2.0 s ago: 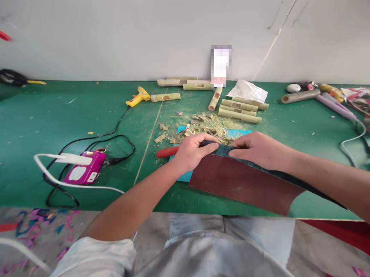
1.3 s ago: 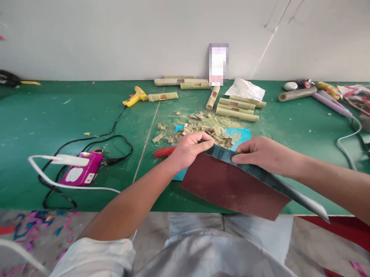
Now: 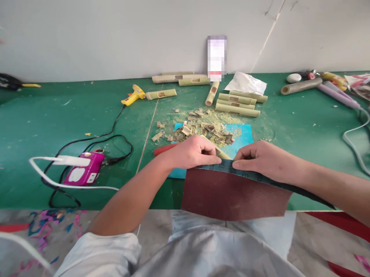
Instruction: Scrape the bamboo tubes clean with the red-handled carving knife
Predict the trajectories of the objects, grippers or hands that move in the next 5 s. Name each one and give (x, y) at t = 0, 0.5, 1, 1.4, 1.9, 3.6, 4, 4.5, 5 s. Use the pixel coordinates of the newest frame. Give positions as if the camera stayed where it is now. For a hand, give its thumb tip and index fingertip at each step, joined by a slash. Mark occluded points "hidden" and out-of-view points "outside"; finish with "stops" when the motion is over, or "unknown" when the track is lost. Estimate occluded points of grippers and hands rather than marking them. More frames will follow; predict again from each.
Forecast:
maroon sandpaper sheet: (237, 191) (233, 189) (223, 185) (222, 187) (219, 185) (234, 180) (236, 182) (235, 188) (254, 167)
left hand: (222, 162)/(208, 165) (215, 158)/(204, 163) (209, 153)/(197, 158) (206, 151)/(195, 156) (204, 148)/(193, 154) (198, 148)/(188, 150) (198, 149)/(190, 152) (229, 167)/(220, 169) (236, 147)/(223, 154)
right hand: (234, 167)/(241, 172) (239, 168)/(246, 174) (242, 170)/(250, 175) (247, 169)/(253, 174) (253, 175)/(261, 177) (285, 165)/(291, 174) (287, 161)/(293, 170) (268, 148)/(267, 153) unknown

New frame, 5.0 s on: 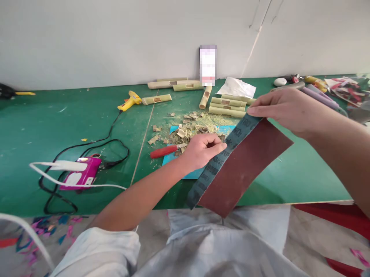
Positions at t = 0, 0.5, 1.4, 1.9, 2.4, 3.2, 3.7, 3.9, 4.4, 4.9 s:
maroon sandpaper sheet: (243, 163) (242, 163) (255, 148) (262, 151) (267, 141) (261, 152) (256, 159) (252, 163) (245, 166) (242, 171)
left hand: (226, 145)/(214, 153) (229, 126)/(214, 139) (234, 142)/(217, 152) (237, 145)/(219, 154) (236, 150)/(218, 156) (236, 151)/(219, 158) (236, 146)/(221, 155) (236, 148)/(222, 156) (230, 143)/(217, 151) (227, 139)/(215, 148)

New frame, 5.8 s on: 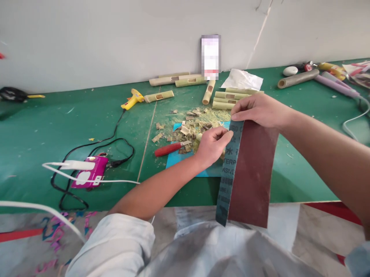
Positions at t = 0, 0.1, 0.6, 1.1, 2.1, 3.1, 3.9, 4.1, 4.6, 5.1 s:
maroon sandpaper sheet: (249, 171) (253, 177) (243, 170) (240, 169) (238, 167) (253, 116) (260, 110) (263, 109) (264, 109) (275, 101)
left hand: (232, 132)/(223, 144) (232, 130)/(223, 143) (223, 124)/(214, 138) (231, 133)/(220, 125) (226, 124)/(229, 120) (223, 121)/(221, 125) (226, 124)/(214, 140) (229, 125)/(222, 142) (235, 129)/(230, 128) (229, 130)/(223, 131)
right hand: (231, 119)/(234, 121) (230, 123)/(232, 125) (253, 113)/(252, 117) (256, 125)/(256, 125) (263, 122)/(262, 122) (270, 119)/(266, 119) (277, 116)/(274, 113) (278, 116)/(275, 112) (278, 116)/(276, 113) (284, 116)/(280, 117)

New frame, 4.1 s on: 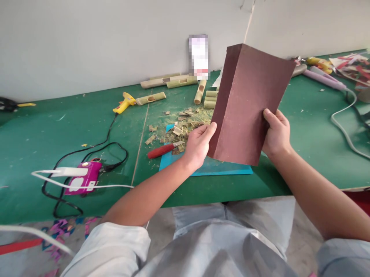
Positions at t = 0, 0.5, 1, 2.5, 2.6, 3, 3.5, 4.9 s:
maroon sandpaper sheet: (249, 106) (250, 106) (260, 97) (265, 103) (266, 101) (264, 103) (264, 102) (257, 110)
left hand: (216, 123)/(211, 140) (221, 127)/(219, 126) (217, 128)/(212, 130) (226, 137)/(211, 154) (225, 137)/(211, 152) (228, 140)/(212, 155) (226, 140)/(215, 158) (225, 133)/(223, 138)
right hand: (265, 112)/(263, 108) (265, 112)/(263, 109) (270, 111)/(267, 113) (275, 109)/(273, 111) (274, 109)/(271, 109) (271, 110)/(268, 107) (272, 109)/(270, 108) (306, 97)/(272, 100)

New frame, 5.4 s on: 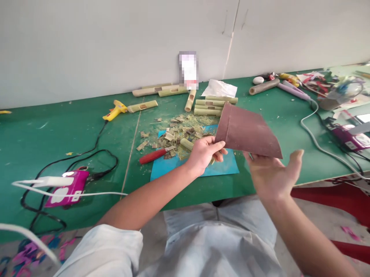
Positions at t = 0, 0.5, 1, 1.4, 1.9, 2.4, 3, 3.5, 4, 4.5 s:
maroon sandpaper sheet: (247, 131) (253, 137) (243, 139) (244, 149) (254, 150) (243, 150) (263, 161) (254, 162) (261, 164) (266, 164)
narrow maroon sandpaper strip: hidden hidden hidden hidden (221, 145) (215, 146) (208, 154) (210, 150) (194, 156) (200, 158)
left hand: (227, 143)/(222, 148) (234, 153)/(231, 162) unknown
right hand: (298, 146)/(271, 142) (253, 157)/(250, 167) (275, 163)/(257, 159) (260, 154)/(256, 150) (262, 155)/(261, 149) (265, 152)/(259, 151) (269, 152)/(268, 148) (265, 157)/(262, 154) (268, 154)/(267, 152) (275, 163)/(273, 163)

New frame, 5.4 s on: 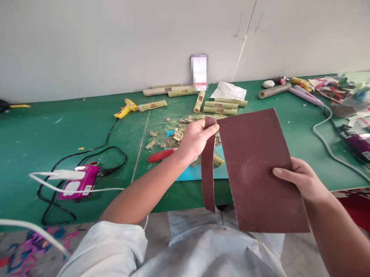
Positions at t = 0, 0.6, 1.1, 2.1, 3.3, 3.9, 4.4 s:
maroon sandpaper sheet: (261, 171) (284, 156) (277, 135) stops
narrow maroon sandpaper strip: (208, 162) (200, 155) (196, 139) (187, 133) (210, 132) (200, 132) (202, 130)
left hand: (220, 125)/(217, 130) (205, 115)/(206, 122) (184, 97)/(190, 103) (189, 127)/(188, 124) (207, 144)/(203, 149) (201, 138)/(198, 148) (203, 142)/(200, 152)
right hand: (271, 170)/(269, 168) (296, 151)/(295, 147) (287, 120)/(299, 113) (200, 160)/(194, 148) (204, 150)/(208, 133) (201, 149)/(207, 143) (204, 143)/(211, 147)

